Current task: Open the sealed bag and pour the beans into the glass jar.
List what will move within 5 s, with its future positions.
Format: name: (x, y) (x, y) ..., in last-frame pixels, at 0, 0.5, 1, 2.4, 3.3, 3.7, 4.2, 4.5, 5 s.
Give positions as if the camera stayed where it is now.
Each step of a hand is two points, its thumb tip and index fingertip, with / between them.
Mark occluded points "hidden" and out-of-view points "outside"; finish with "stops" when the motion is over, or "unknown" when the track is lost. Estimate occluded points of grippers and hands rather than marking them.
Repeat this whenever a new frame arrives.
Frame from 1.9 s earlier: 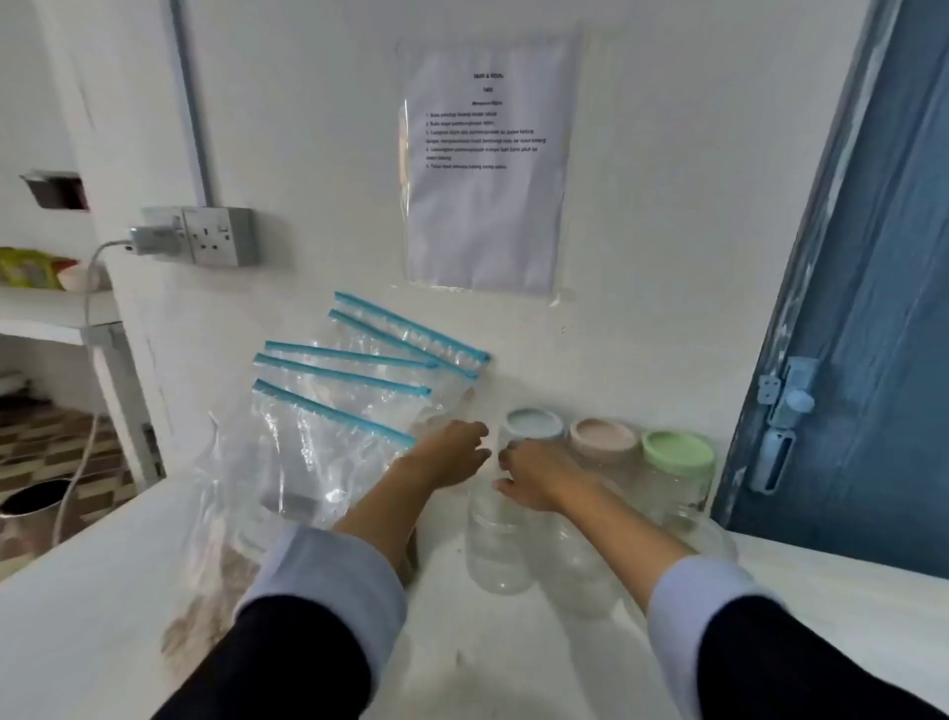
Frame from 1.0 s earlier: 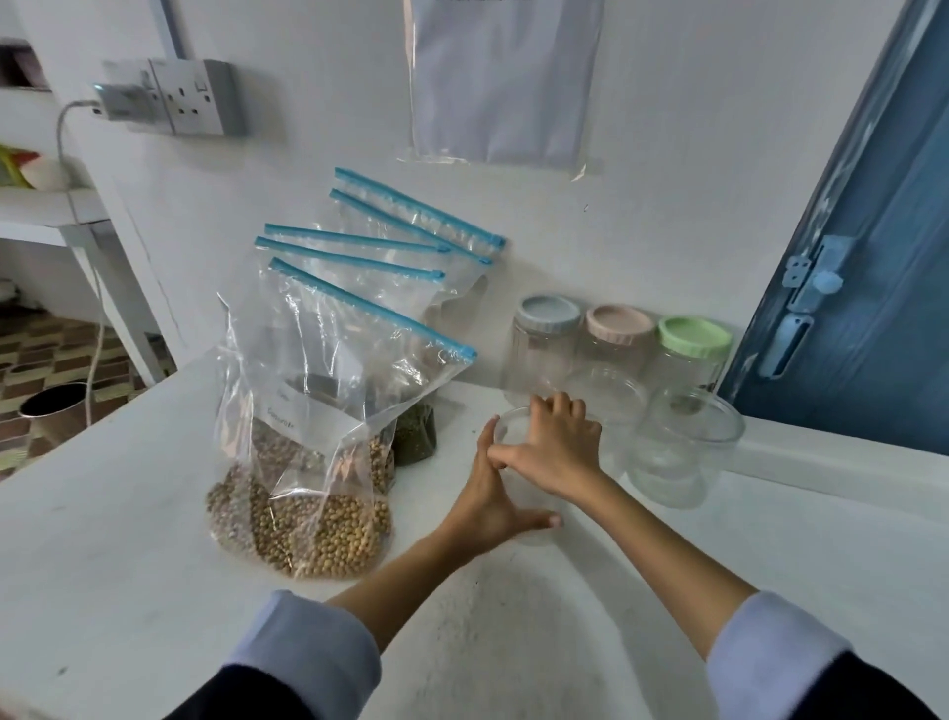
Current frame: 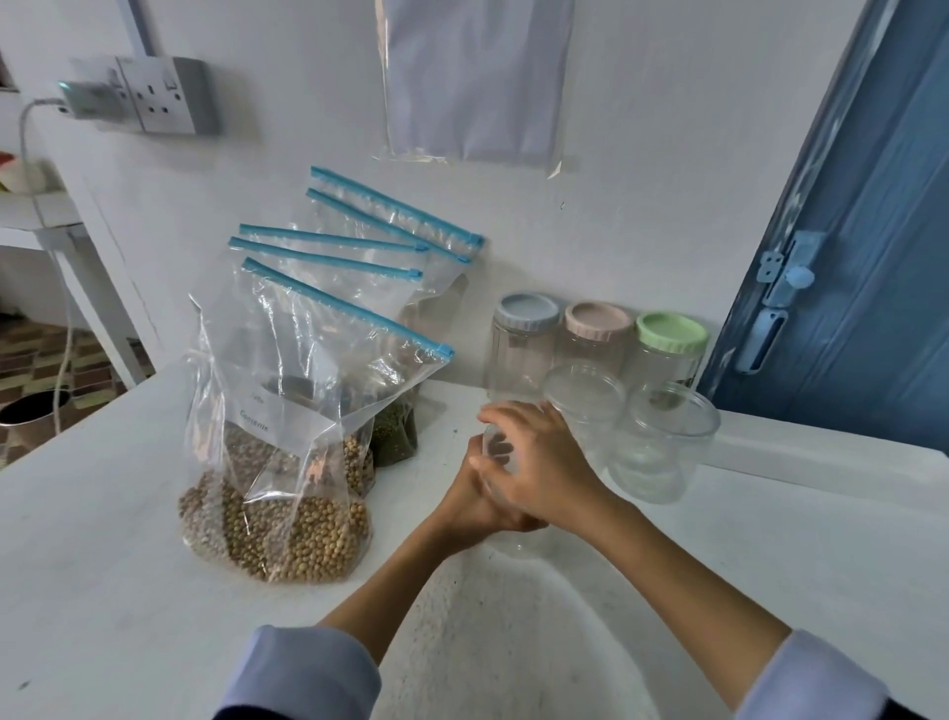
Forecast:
clear jar: (517, 517) (518, 508) (527, 498) (541, 534) stops
clear round jar lid: (510, 448) (513, 450) (649, 394) hidden hidden hidden hidden hidden hidden
zip bag of beige beans with white label: (285, 442) (285, 442) (285, 442) (302, 449) (262, 431) (284, 431) (261, 435) (262, 447) (261, 452)
left hand: (547, 515)/(514, 441) (549, 518)/(504, 435) (553, 533)/(500, 444) (382, 355)/(391, 348) (345, 275)/(332, 273) (224, 264)/(214, 265) (237, 241)/(243, 303) (254, 290)/(255, 306) (238, 291)/(240, 314)
right hand: (465, 449)/(472, 425) (467, 479)/(480, 407) (615, 392)/(636, 347) (443, 360)/(437, 366) (406, 279)/(394, 283) (435, 291)/(424, 296) (350, 242)/(310, 282) (240, 240)/(264, 304) (240, 296)/(257, 310)

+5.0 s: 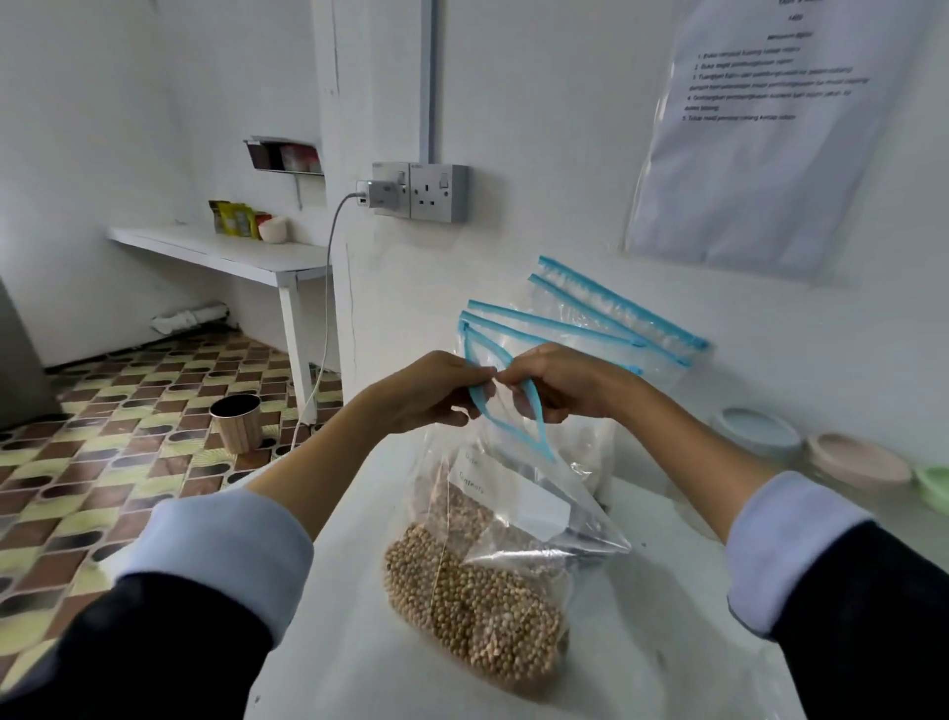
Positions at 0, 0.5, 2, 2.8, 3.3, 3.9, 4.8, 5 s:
zip bag of beige beans with white label: (492, 534) (476, 532) (499, 524) (602, 480) (686, 436) (724, 454) (774, 496) (772, 496)
left hand: (495, 371)/(494, 392) (383, 392)/(369, 401) (405, 507)/(385, 555) (428, 455)/(454, 461) (494, 341)/(493, 344) (491, 261)/(517, 301) (549, 226)/(572, 282) (554, 215)/(580, 270)
right hand: (497, 377)/(514, 394) (573, 376)/(585, 376) (459, 346)/(475, 354) (650, 284)/(665, 293) (947, 241)/outside outside outside outside

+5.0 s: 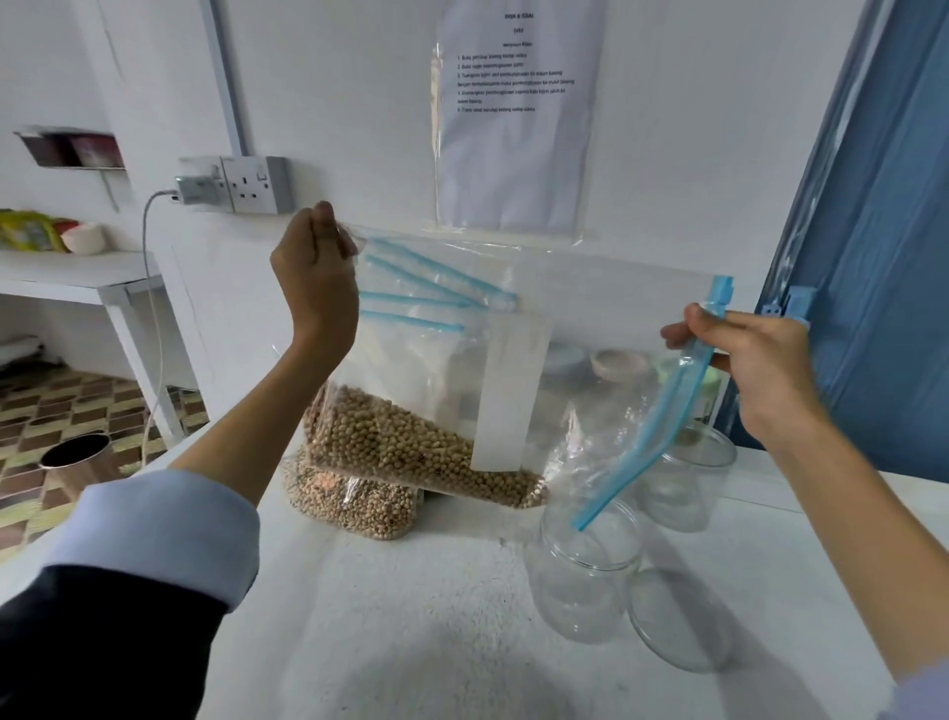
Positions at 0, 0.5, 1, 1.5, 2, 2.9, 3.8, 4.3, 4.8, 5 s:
zip bag of beige beans with white label: (504, 386) (503, 383) (503, 386) (497, 389) (492, 382) (464, 379) (456, 382) stops
left hand: (316, 203)/(347, 245) (321, 189)/(349, 232) (329, 182)/(360, 219) (331, 184)/(357, 226) (313, 175)/(342, 217) (274, 193)/(304, 223) (255, 207)/(283, 241) (244, 205)/(272, 241) stops
right hand: (683, 308)/(674, 324) (676, 309)/(668, 325) (680, 319)/(669, 335) (676, 324)/(665, 343) (672, 321)/(659, 346) (647, 299)/(631, 321) (625, 300)/(614, 323) (619, 305)/(606, 326) (621, 301)/(605, 322) (620, 297)/(605, 318)

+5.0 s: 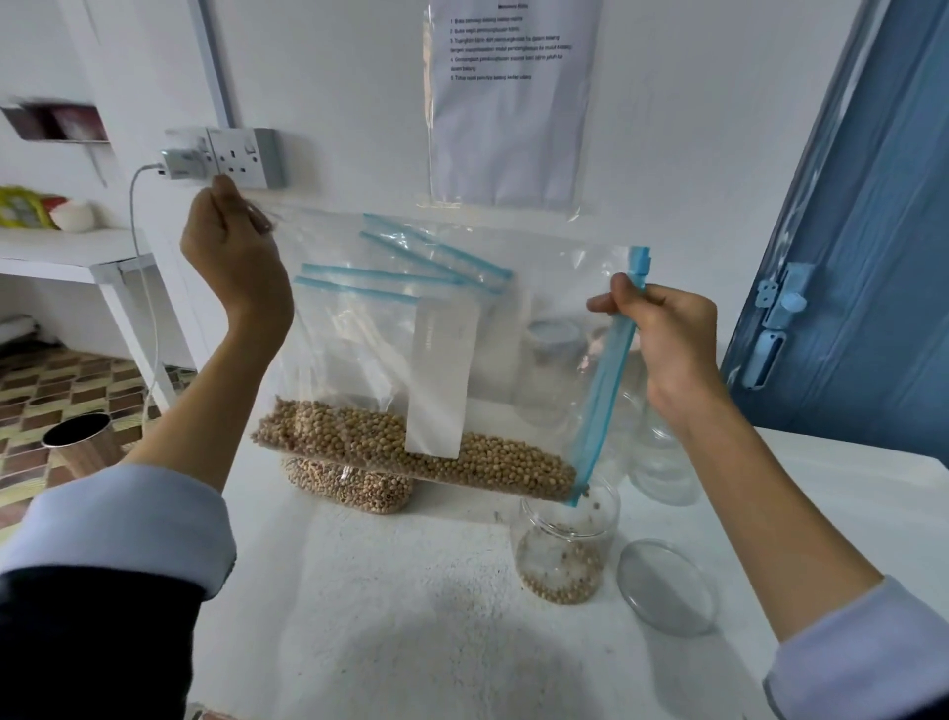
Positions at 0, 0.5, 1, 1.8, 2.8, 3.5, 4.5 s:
left hand: (221, 179)/(255, 218) (221, 178)/(254, 214) (219, 177)/(253, 216) (212, 183)/(249, 227) (214, 170)/(254, 211) (210, 164)/(249, 206) (182, 140)/(236, 188)

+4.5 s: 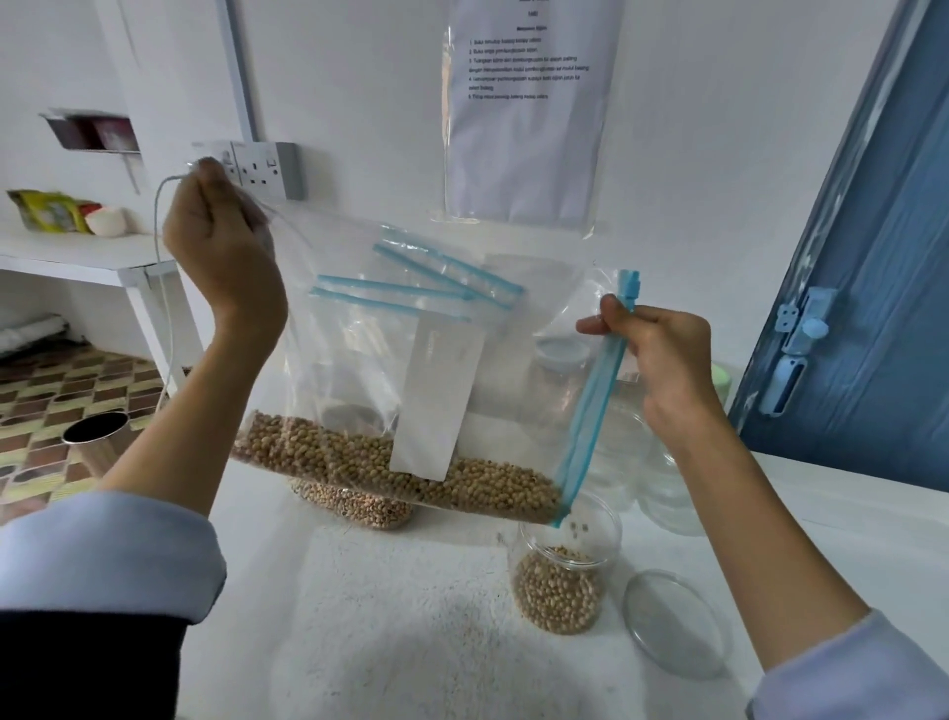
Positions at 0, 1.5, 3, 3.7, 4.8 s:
zip bag of beige beans with white label: (436, 376) (430, 372) (427, 369) (422, 358) (419, 362)
left hand: (196, 154)/(246, 202) (191, 147)/(236, 197) (192, 121)/(236, 185) (179, 101)/(226, 172) (184, 103)/(226, 170)

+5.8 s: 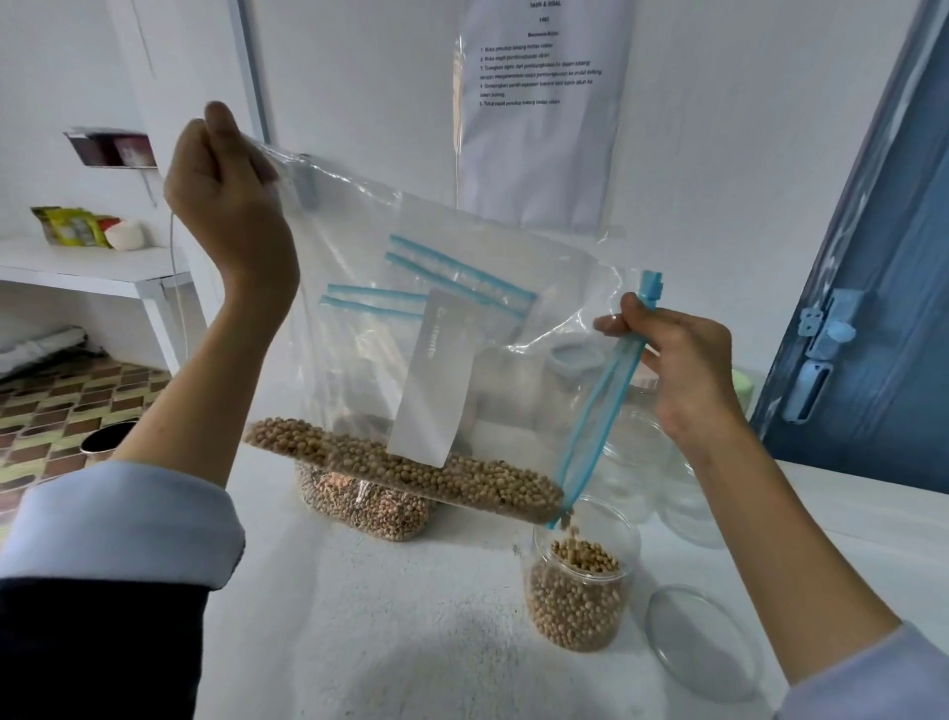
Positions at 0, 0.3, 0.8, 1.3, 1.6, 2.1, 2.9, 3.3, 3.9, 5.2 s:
zip bag of beige beans with white label: (439, 364) (448, 362) (457, 361) (445, 371) (447, 378) (467, 378) (458, 376) (454, 377) (450, 373) (478, 381)
left hand: (208, 99)/(248, 169) (222, 107)/(263, 174) (236, 104)/(270, 172) (210, 110)/(257, 176) (210, 117)/(255, 178) (238, 130)/(277, 183) (237, 120)/(276, 180) (229, 115)/(271, 176) (212, 100)/(256, 165) (251, 130)/(289, 182)
right hand: (620, 291)/(610, 317) (628, 293)/(618, 318) (637, 299)/(627, 323) (626, 306)/(618, 333) (634, 309)/(624, 335) (654, 310)/(638, 336) (642, 315)/(632, 339) (636, 314)/(624, 337) (622, 309)/(609, 327) (653, 319)/(645, 341)

